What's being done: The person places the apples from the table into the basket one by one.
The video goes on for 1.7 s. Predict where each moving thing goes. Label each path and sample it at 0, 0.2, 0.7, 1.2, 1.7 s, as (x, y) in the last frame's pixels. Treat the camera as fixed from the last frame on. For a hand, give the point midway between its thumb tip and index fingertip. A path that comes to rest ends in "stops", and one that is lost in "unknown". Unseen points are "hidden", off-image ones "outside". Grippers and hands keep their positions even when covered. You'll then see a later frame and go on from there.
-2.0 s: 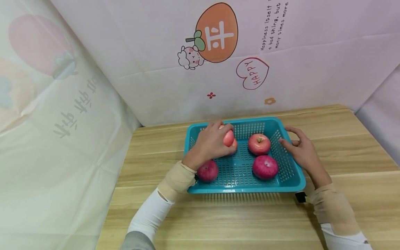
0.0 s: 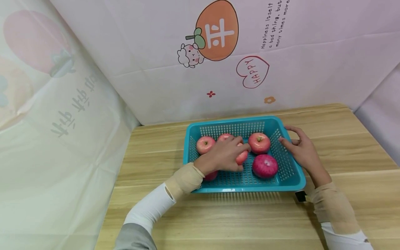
pinkish-red apple: (241, 155) (241, 157) (241, 162) (241, 165) (240, 167)
left hand: (250, 159) (250, 162) (249, 167) (248, 169) (247, 172)

